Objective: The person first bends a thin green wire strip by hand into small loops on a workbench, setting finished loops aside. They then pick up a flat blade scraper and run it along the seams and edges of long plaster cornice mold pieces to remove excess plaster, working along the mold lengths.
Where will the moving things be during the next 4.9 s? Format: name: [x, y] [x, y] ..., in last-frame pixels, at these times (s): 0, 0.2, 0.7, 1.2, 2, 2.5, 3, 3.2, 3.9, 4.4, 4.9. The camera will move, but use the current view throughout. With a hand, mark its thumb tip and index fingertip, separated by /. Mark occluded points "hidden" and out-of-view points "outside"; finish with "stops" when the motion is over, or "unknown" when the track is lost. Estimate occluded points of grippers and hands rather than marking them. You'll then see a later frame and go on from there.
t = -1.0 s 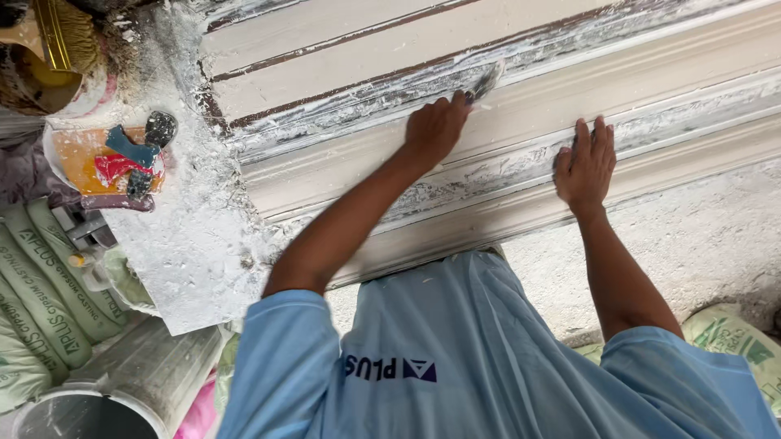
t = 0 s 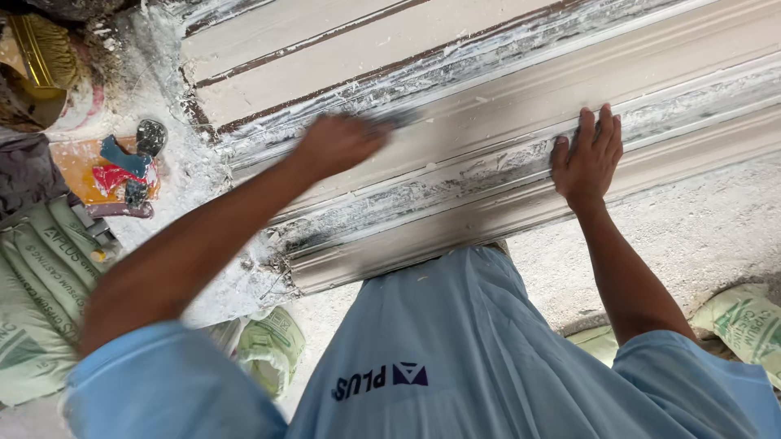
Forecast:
flat scraper tool with purple handle: [390, 122] [512, 80] [431, 90] [360, 109] [503, 82] [495, 85] [495, 72] [438, 81] [545, 46] [604, 19] outside
left hand: [387, 136]/[395, 126] [504, 80]/[516, 67] [412, 107]/[422, 80] [351, 126]/[348, 109] [472, 109]/[495, 87] [471, 102]/[504, 79] [494, 86]/[499, 72] [438, 94]/[434, 76] [542, 53]/[535, 44] [600, 33]/[598, 15] outside
right hand: [563, 139]/[587, 110] [569, 139]/[589, 108] [563, 139]/[587, 108] [552, 136]/[578, 107] [702, 89]/[736, 52] [705, 87]/[740, 52] [714, 86]/[744, 50] [710, 88]/[742, 52] [710, 88]/[737, 57] [710, 88]/[732, 60] [738, 88]/[753, 57]

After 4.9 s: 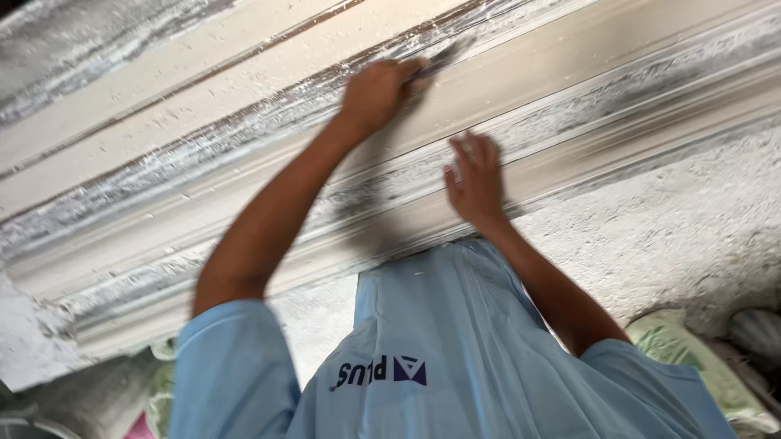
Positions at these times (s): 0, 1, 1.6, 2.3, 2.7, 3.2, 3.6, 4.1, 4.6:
flat scraper tool with purple handle: [437, 62] [413, 93] [399, 74] [457, 45] [428, 55] [468, 66] outside [618, 2] [477, 42]
left hand: [415, 83]/[417, 64] [398, 100]/[438, 81] [391, 86]/[391, 73] [457, 55]/[455, 37] [427, 67]/[429, 48] [429, 97]/[446, 71] [589, 23]/[606, 7] [593, 15]/outside [479, 53]/[469, 31]
right hand: [452, 164]/[458, 137] [570, 104]/[597, 71] [574, 100]/[599, 69] [569, 100]/[596, 70] [638, 94]/[648, 70] [717, 28]/outside [716, 30]/outside [714, 44]/[747, 4] [719, 40]/[750, 0]

